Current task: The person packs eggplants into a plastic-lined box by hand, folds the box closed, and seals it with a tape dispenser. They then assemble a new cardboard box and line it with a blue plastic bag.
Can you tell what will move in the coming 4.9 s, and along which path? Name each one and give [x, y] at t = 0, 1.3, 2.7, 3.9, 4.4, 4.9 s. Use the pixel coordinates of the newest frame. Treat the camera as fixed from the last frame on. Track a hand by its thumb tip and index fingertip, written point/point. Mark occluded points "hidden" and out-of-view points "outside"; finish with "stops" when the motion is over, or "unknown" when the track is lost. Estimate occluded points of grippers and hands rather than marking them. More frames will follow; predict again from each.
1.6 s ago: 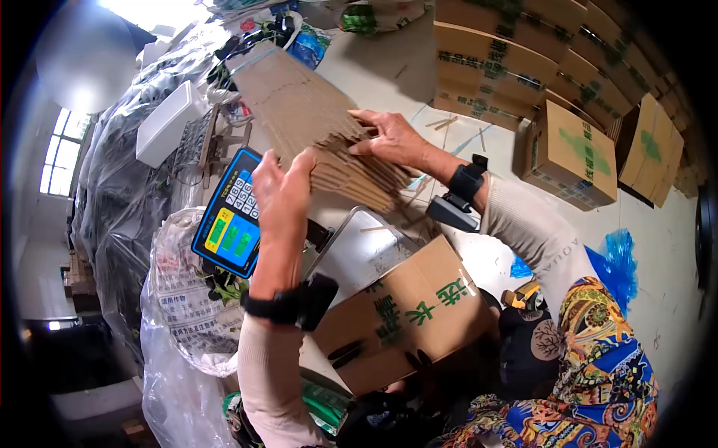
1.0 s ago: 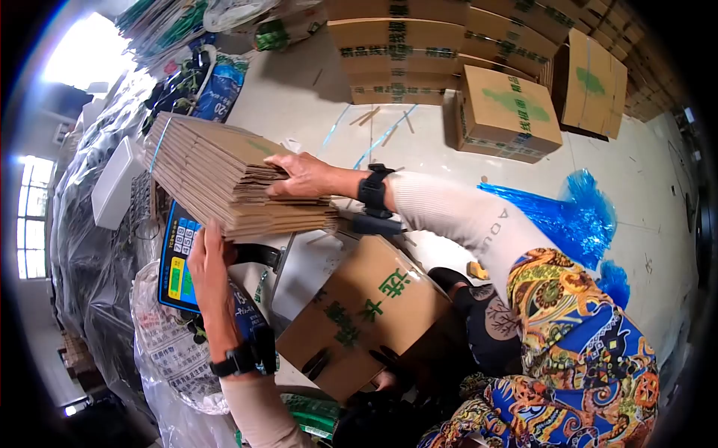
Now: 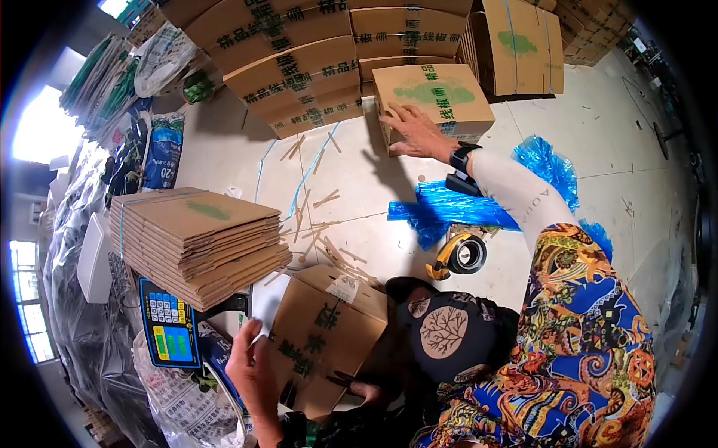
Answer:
sealed carton with green pepper print: [432, 106] [434, 123] [309, 147] [305, 178] stops
sealed carton with eggplant print: [323, 336] [323, 336] [323, 336] [321, 336] [317, 332] [335, 318]
left hand: [259, 340]/[253, 323] [335, 275]/[327, 257] [264, 192]/[262, 188] [292, 326]/[263, 318] [253, 377]/[271, 357] [286, 367]/[301, 353]
right hand: [395, 147]/[386, 120] [470, 113]/[488, 99] [352, 154]/[366, 141] [295, 314]/[271, 299] [302, 281]/[291, 258] [343, 250]/[339, 269]

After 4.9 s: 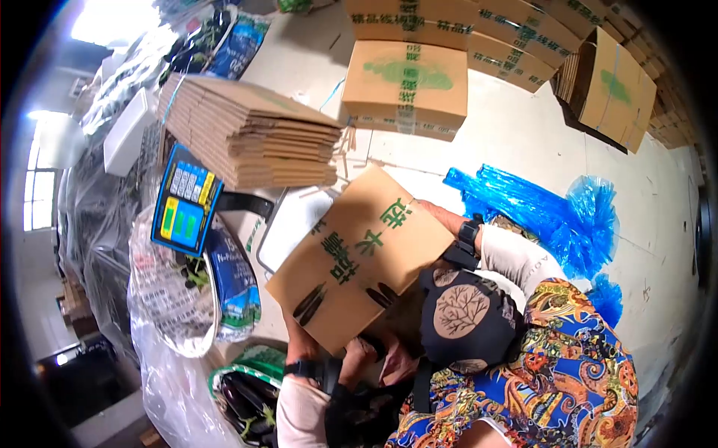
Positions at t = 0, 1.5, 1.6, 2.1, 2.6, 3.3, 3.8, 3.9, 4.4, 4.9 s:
sealed carton with eggplant print: [359, 258] [394, 45] [389, 48] [381, 60] stops
new empty cardboard box: [264, 99] [264, 99] [264, 99] [264, 99] [226, 102] [345, 133] [329, 85] [330, 143] [290, 286] [298, 276]
left hand: [290, 289]/[310, 280] [331, 63]/[306, 69] [335, 75]/[304, 77] [311, 284]/[312, 263] [299, 350]/[295, 322] [325, 378]/[316, 357] [287, 352]/[281, 333] [242, 341]/[230, 320] [165, 314]/[165, 298] [176, 301]/[168, 284]
right hand: [403, 190]/[387, 209] [443, 92]/[464, 70] [441, 94]/[458, 77] [280, 120]/[287, 105] [257, 121]/[255, 112] [372, 152]/[368, 137] [514, 224]/[497, 175] [521, 310]/[502, 269] [366, 357]/[350, 344] [308, 346]/[326, 321]

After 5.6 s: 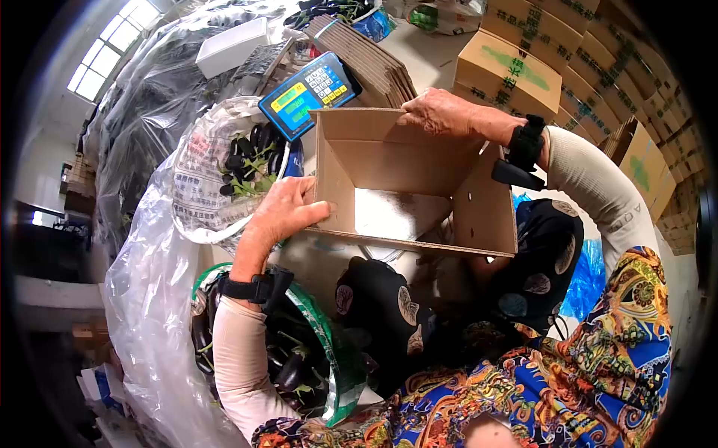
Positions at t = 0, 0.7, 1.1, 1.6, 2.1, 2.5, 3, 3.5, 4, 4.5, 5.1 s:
new empty cardboard box: [409, 183] [406, 189] [408, 198] [405, 192] [404, 194] [394, 195] [393, 197] [387, 194] [398, 193] [409, 203] [411, 195]
yellow tape dispenser: hidden hidden hidden hidden hidden hidden [531, 257] [543, 252] [564, 130] [402, 132] [374, 140]
left hand: [331, 204]/[321, 199] [354, 197]/[340, 208] [291, 195]/[304, 171] [329, 156]/[309, 151] [341, 150]/[337, 138] [329, 156]/[327, 146] [328, 151]/[325, 145] [323, 151]/[320, 144] [324, 151]/[324, 145] [334, 152]/[333, 142] [337, 134]/[362, 142]
right hand: [400, 122]/[411, 118] [449, 169]/[436, 146] [399, 208]/[372, 187] [423, 137]/[435, 117] [417, 217]/[404, 166] [510, 152]/[506, 146] [534, 264]/[533, 250] [540, 263]/[544, 249] [568, 156]/[556, 129] [426, 171]/[421, 124] [415, 178]/[412, 129]

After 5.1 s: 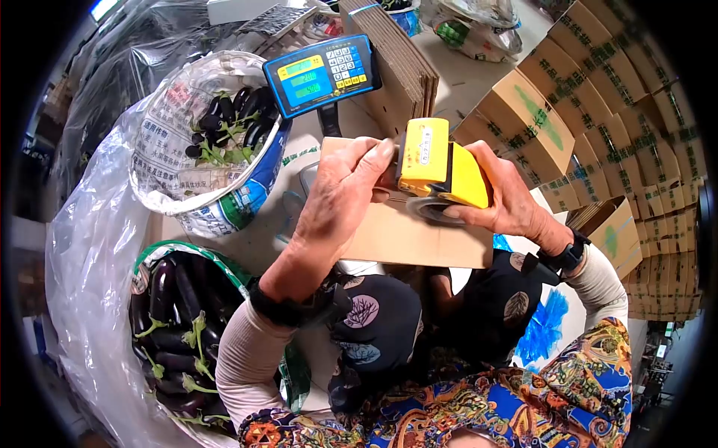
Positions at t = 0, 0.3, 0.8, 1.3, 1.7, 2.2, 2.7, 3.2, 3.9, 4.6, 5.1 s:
new empty cardboard box: [406, 218] [406, 218] [406, 218] [406, 218] [406, 218] [406, 218] [402, 209] [399, 210] [405, 210] [423, 214] [428, 210]
yellow tape dispenser: [441, 170] [437, 170] [428, 171] [427, 176] [421, 183] [412, 181] [409, 186] [407, 182] [502, 206] [510, 225] [512, 246]
left hand: [386, 141]/[400, 155] [375, 140]/[396, 154] [370, 143]/[388, 156] [264, 155]/[267, 172] [250, 180]/[254, 190] [298, 191]/[296, 202] [322, 205]/[320, 207] [315, 178]/[329, 175] [342, 159]/[337, 137] [343, 152]/[331, 126] [345, 152]/[334, 124]
right hand: [448, 215]/[456, 160] [446, 216]/[453, 159] [441, 217]/[449, 160] [441, 227]/[458, 167] [446, 222]/[458, 171] [447, 216]/[451, 172] [439, 217]/[446, 173] [441, 215]/[446, 173] [513, 232]/[519, 199] [508, 247]/[515, 218] [508, 265]/[516, 243]

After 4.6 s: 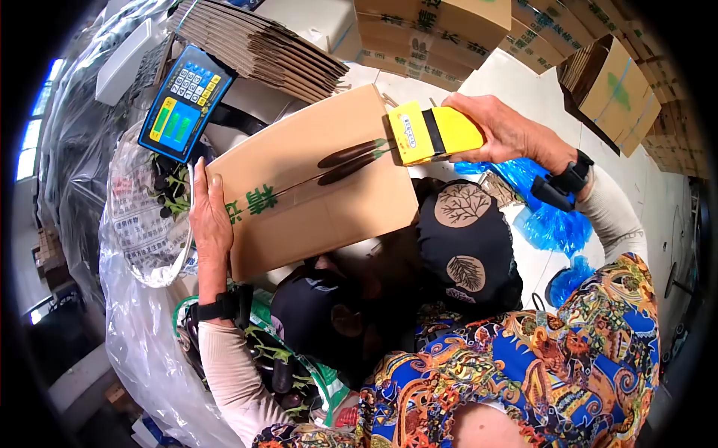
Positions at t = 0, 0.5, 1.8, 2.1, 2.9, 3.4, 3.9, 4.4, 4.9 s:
new empty cardboard box: [312, 185] [310, 179] [334, 171] [336, 170] [307, 179] [338, 151] [291, 234] [303, 215] [302, 210]
yellow tape dispenser: [434, 133] [474, 144] [455, 166] [453, 156] stops
left hand: [214, 177]/[199, 157] [214, 177]/[198, 155] [212, 175]/[200, 158] [213, 175]/[200, 160] [184, 235]/[194, 222] [210, 182]/[219, 169] [242, 244]/[245, 226] [253, 261]/[250, 241] [253, 247]/[248, 230]
right hand: [454, 158]/[446, 116] [484, 168]/[484, 136] [450, 153]/[454, 156] [419, 100]/[409, 88] [389, 111]/[378, 111] [364, 241]/[336, 230] [351, 287]/[357, 260] [300, 101]/[318, 75] [278, 84]/[298, 69]

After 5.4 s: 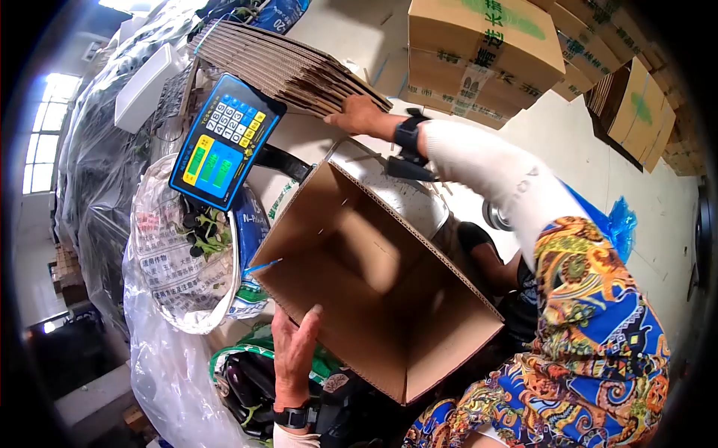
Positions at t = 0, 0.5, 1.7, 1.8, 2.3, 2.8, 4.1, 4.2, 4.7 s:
new empty cardboard box: [374, 280] [381, 271] [412, 254] [410, 249] [372, 232] [373, 216] stops
blue plastic bag: [589, 211] [589, 211] [589, 211] [589, 211] [589, 211] [642, 227] [220, 321] [237, 318] [224, 329]
left hand: [315, 308]/[309, 289] [308, 287]/[308, 268] [353, 269]/[347, 254] [349, 270]/[341, 257] [336, 272]/[323, 262] [317, 275]/[301, 267] outside [181, 442]/[166, 416] outside
right hand: [320, 125]/[345, 121] [420, 209]/[417, 190] [427, 209]/[434, 208] [433, 202]/[436, 206] [548, 244]/[547, 236] [558, 259]/[559, 258] [412, 298]/[392, 282] [404, 310]/[389, 298] [413, 297]/[399, 290]

